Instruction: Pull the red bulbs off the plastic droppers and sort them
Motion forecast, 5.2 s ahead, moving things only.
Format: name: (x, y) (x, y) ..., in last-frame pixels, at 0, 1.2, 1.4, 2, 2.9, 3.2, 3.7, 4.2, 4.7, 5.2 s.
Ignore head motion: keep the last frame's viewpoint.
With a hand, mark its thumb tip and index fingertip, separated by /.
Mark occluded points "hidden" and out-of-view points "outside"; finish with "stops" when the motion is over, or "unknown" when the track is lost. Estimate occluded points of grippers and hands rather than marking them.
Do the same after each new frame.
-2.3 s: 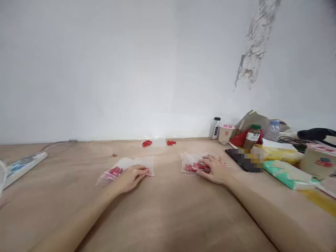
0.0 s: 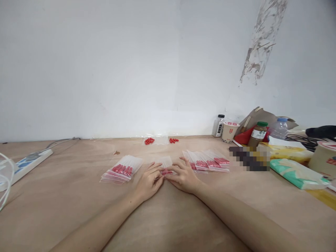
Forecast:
clear zip bag: (164, 166) (158, 167) (158, 167) (160, 180) (160, 179) (160, 179) (158, 180) (158, 179) stops
bunch of red-bulb droppers: hidden hidden hidden hidden hidden hidden (168, 179) (168, 174) (173, 166) (186, 152)
left hand: (162, 176)/(163, 181) (161, 178)/(162, 181) (161, 176)/(162, 179) (160, 180)/(163, 174) (162, 185)/(164, 172) (162, 184)/(163, 172) (162, 183)/(164, 173) (161, 181)/(163, 173) (158, 180)/(160, 171) (159, 180)/(160, 171)
right hand: (168, 177)/(166, 178) (165, 177)/(164, 180) (165, 177)/(164, 180) (175, 177)/(173, 178) (172, 183)/(168, 169) (167, 188)/(166, 180) (167, 188)/(167, 181) (167, 182)/(168, 175) (172, 168)/(176, 162) (187, 150)/(188, 146)

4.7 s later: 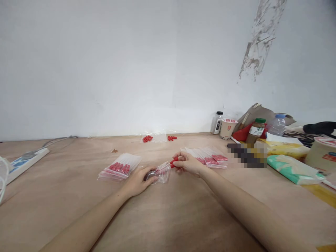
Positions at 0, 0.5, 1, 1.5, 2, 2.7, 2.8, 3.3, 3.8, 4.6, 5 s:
bunch of red-bulb droppers: (171, 164) (184, 149) (176, 161) (174, 164) (174, 163) hidden hidden hidden (173, 164) stops
bunch of red-bulb droppers: hidden (159, 172) (159, 172) (159, 172) (159, 172) (161, 173) (161, 173) (167, 170) (182, 145) (173, 163) (173, 164)
left hand: (157, 177)/(159, 169) (157, 177)/(159, 169) (158, 177)/(159, 169) (157, 177)/(159, 169) (158, 178)/(160, 169) (158, 181)/(158, 168) (158, 181)/(159, 168) (157, 181)/(159, 168) (148, 179)/(158, 168) (158, 176)/(159, 167) (160, 183)/(161, 169)
right hand: (170, 165)/(174, 160) (185, 147)/(186, 144) (178, 168)/(174, 166) (177, 171)/(172, 166) (172, 171)/(171, 170) (164, 175)/(164, 169) (164, 176)/(164, 172) (170, 172)/(168, 170) (185, 147)/(184, 142) (174, 170)/(170, 168) (174, 171)/(171, 166)

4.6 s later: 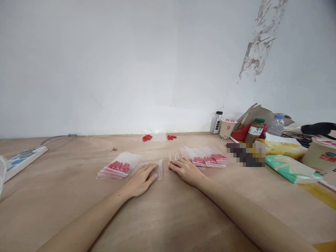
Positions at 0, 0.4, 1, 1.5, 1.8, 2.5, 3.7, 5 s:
clear zip bag: (153, 169) (152, 171) (147, 172) (145, 171) (143, 167) (140, 168) stops
clear zip bag: (124, 164) (124, 164) (124, 160) (125, 159) (130, 154) (154, 174) (155, 169) (158, 178)
left hand: (157, 175)/(159, 166) (160, 182)/(161, 168) (133, 165)/(140, 157) (124, 161)/(126, 163) (128, 153)/(128, 152) (159, 183)/(160, 186) (156, 164)/(151, 165) (163, 181)/(165, 172)
right hand: (174, 169)/(169, 167) (173, 170)/(170, 165) (174, 171)/(173, 171) (147, 193)/(148, 174) (143, 185)/(145, 167) (172, 175)/(167, 173) (169, 178)/(171, 164) (173, 179)/(174, 180)

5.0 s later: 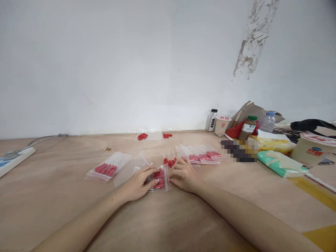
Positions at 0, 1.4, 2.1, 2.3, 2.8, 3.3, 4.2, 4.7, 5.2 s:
clear zip bag: (153, 178) (146, 191) (149, 188) stops
bunch of red-bulb droppers: hidden hidden hidden hidden (159, 183) (162, 180) (176, 153) (173, 159) (172, 158)
left hand: (158, 180)/(160, 171) (162, 178)/(163, 182) (155, 180)/(161, 171) (152, 196)/(156, 173) (153, 193)/(158, 175) stops

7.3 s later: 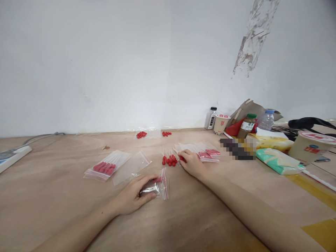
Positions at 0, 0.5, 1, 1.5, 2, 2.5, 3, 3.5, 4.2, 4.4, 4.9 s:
clear zip bag: (150, 188) (150, 188) (150, 188) (153, 188) (153, 188) (149, 188) (145, 185) (126, 167) stops
clear zip bag: (110, 165) (110, 165) (110, 165) (110, 165) (110, 165) (110, 165) (110, 165) (110, 165) (133, 165) (140, 165) (145, 171)
bunch of red-bulb droppers: (180, 156) (178, 157) (177, 158) (177, 158) (177, 158) (175, 158) (173, 159) (173, 156) stops
red-bulb plastic dropper: (155, 181) (155, 181) (155, 181) (159, 181) (186, 147) (172, 157) (173, 156) (176, 155) stops
left hand: (155, 194)/(160, 178) (155, 193)/(160, 178) (155, 194)/(160, 177) (155, 190)/(160, 175) (154, 193)/(162, 177) (147, 175)/(149, 173) (140, 172)/(136, 175) (111, 157)/(103, 157) unknown
right hand: (182, 159)/(176, 157) (182, 160)/(175, 159) (180, 165)/(174, 161) (163, 182)/(164, 182) (189, 145)/(192, 144) (172, 159)/(171, 160) (169, 165)/(169, 160) (172, 171)/(171, 172) (174, 172)/(173, 173) (173, 174)/(172, 175) (171, 177)/(172, 178)

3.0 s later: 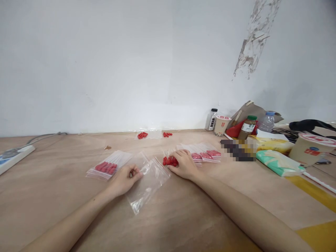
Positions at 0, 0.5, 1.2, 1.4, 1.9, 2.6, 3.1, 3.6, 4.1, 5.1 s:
clear zip bag: (147, 184) (129, 166) stops
clear zip bag: (112, 165) (112, 165) (135, 164) (142, 164) (146, 171) (147, 169) (148, 169) (147, 169) (147, 168) (155, 177)
left hand: (141, 172)/(137, 175) (113, 156)/(105, 156) unknown
right hand: (170, 165)/(170, 160) (173, 171)/(171, 172) (174, 173)/(173, 174) (174, 174)/(173, 175) (171, 178)/(172, 178) (162, 178)/(162, 179) (163, 177)/(161, 181) (160, 178)/(161, 183) (159, 179)/(156, 182) (172, 172)/(166, 171)

